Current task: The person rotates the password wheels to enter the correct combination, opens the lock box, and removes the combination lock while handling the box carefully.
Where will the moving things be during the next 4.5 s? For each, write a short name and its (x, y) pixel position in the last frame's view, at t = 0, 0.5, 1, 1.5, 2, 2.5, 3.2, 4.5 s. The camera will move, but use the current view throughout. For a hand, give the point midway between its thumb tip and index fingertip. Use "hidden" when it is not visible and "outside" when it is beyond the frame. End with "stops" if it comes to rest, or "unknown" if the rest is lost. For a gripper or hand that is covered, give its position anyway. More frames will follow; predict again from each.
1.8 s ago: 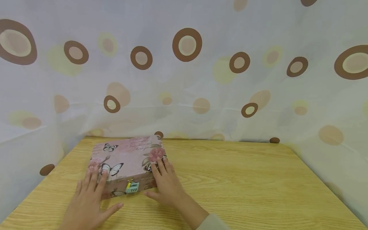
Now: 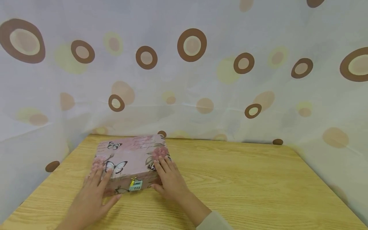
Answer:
pink butterfly-patterned box: (132, 162) (132, 162) (133, 162) (137, 162) (140, 162) (144, 162) (152, 163) (164, 164)
small light-blue combination padlock: (136, 185) (136, 185) (137, 185) (140, 185) (144, 186) (148, 186) (155, 187) (165, 188)
left hand: (124, 179) (125, 179) (127, 179) (130, 178) (133, 178) (137, 178) (144, 178) (154, 179)

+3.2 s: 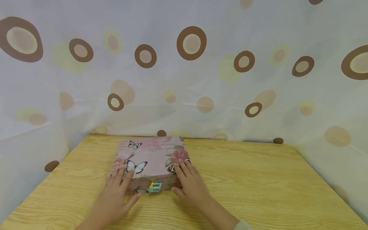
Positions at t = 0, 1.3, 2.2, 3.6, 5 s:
pink butterfly-patterned box: (152, 163) (163, 164) (173, 165) (189, 167) (191, 167)
small light-blue combination padlock: (155, 187) (165, 188) (175, 189) (190, 192) (192, 193)
left hand: (143, 178) (154, 178) (164, 178) (179, 180) (182, 180)
right hand: (178, 173) (188, 175) (198, 177) (214, 181) (216, 182)

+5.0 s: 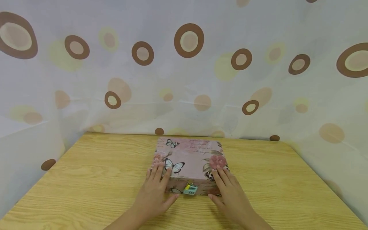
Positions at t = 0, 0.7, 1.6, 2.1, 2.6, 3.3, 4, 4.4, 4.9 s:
left hand: (179, 177) (181, 177) (189, 187) (193, 188) (193, 190) stops
right hand: (214, 179) (215, 179) (211, 184) (208, 190) (204, 190) (202, 190) stops

